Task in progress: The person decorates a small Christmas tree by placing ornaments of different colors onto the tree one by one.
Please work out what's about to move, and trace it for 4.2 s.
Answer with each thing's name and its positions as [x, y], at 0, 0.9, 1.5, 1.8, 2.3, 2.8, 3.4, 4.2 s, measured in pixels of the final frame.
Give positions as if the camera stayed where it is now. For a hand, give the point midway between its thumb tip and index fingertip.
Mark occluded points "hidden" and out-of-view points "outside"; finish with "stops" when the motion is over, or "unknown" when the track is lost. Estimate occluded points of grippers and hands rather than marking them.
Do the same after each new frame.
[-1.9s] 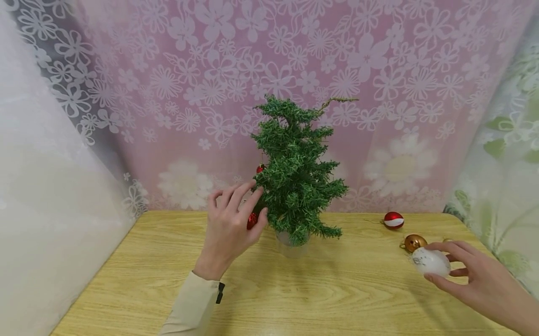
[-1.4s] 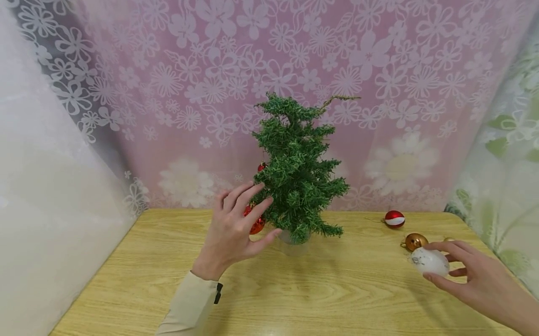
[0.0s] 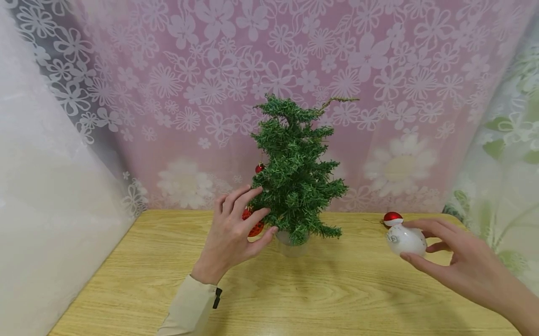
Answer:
white speckled ball ornament: [407, 241] [381, 238] [363, 246] [356, 250] [353, 252] [357, 266] [360, 263] [361, 260]
left hand: [277, 220] [280, 219] [314, 244] [329, 257] [324, 255] [319, 248] [323, 252] [333, 260]
right hand: [408, 244] [386, 242] [362, 251] [356, 257] [351, 260] [350, 266] [348, 257] [339, 264]

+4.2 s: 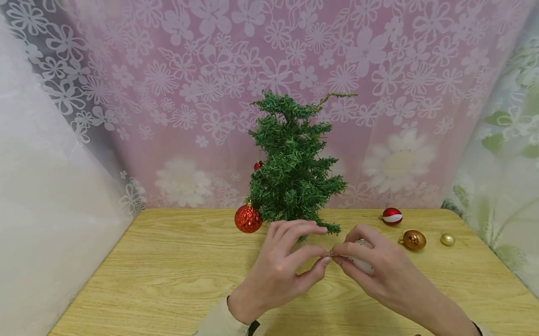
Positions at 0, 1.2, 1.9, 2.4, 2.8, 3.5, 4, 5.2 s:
white speckled ball ornament: [360, 258] [313, 249] [309, 208] [316, 174] [318, 170] [316, 174] [276, 183] [276, 183]
left hand: [332, 257] [313, 225] [304, 179] [311, 145] [311, 144] [307, 146] [295, 158] [288, 167]
right hand: [338, 262] [336, 225] [325, 177] [328, 141] [329, 138] [325, 149] [343, 166] [423, 208]

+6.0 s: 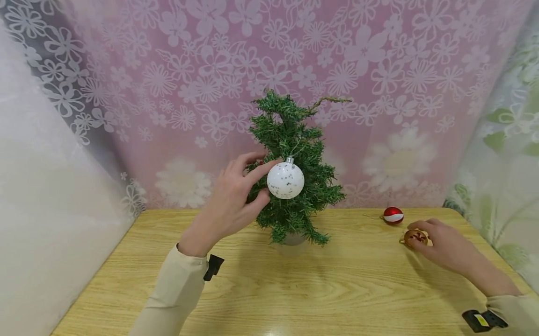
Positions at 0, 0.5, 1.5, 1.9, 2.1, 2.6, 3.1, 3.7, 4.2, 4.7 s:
small green Christmas tree: [292, 170] [291, 170] [286, 171] stops
shiny copper ball ornament: [415, 239] [419, 244] [419, 248] [419, 251] [417, 252] [401, 241] [393, 240] [386, 239] [378, 240] [372, 246]
left hand: [280, 175] [283, 181] [268, 177] [260, 173] [256, 171] [251, 169] [249, 165] [243, 170] [252, 196] [275, 222]
right hand: [411, 237] [414, 243] [416, 249] [416, 251] [414, 251] [400, 242] [395, 243] [389, 241] [383, 243] [377, 250]

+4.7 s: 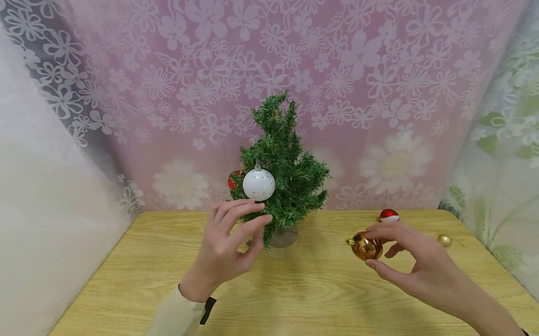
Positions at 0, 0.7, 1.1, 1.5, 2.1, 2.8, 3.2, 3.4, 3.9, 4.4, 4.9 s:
shiny copper ball ornament: [367, 246] [354, 255] [350, 258] [345, 266] [347, 267] [347, 282] [355, 278] [352, 276] [344, 283] [342, 276] [329, 267]
left hand: [272, 223] [310, 252] [319, 260] [324, 263] [317, 265] [309, 260] [313, 262] [315, 262] [319, 258] [316, 259] [311, 249]
right hand: [373, 251] [360, 261] [357, 265] [352, 274] [347, 276] [338, 288] [337, 276] [332, 273] [335, 267] [336, 256] [337, 248]

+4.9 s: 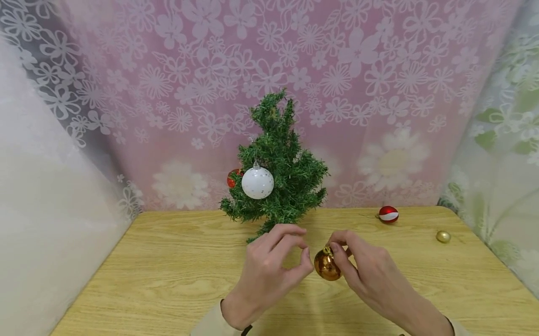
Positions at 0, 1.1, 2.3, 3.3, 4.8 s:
shiny copper ball ornament: [328, 264] [327, 225] [316, 237] [328, 230] [323, 238]
left hand: [310, 247] [314, 205] [311, 208] [315, 207] [310, 205]
right hand: [335, 245] [336, 202] [321, 212] [331, 204] [321, 214]

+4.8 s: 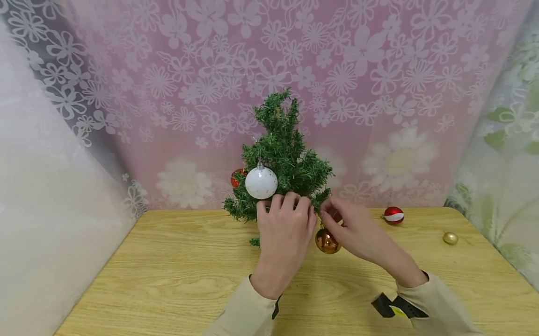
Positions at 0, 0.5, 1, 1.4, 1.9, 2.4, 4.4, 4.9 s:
small green Christmas tree: [282, 172] [282, 173] [284, 173] [286, 173] [287, 173] [287, 174] [292, 171] [293, 171]
shiny copper ball ornament: [328, 240] [310, 233] [274, 245] stops
left hand: [314, 206] [310, 211] [299, 214] [291, 218] [279, 220] [281, 222] [273, 199] [276, 211]
right hand: [325, 215] [322, 222] [350, 225] [362, 231] [370, 231] [377, 234] unknown

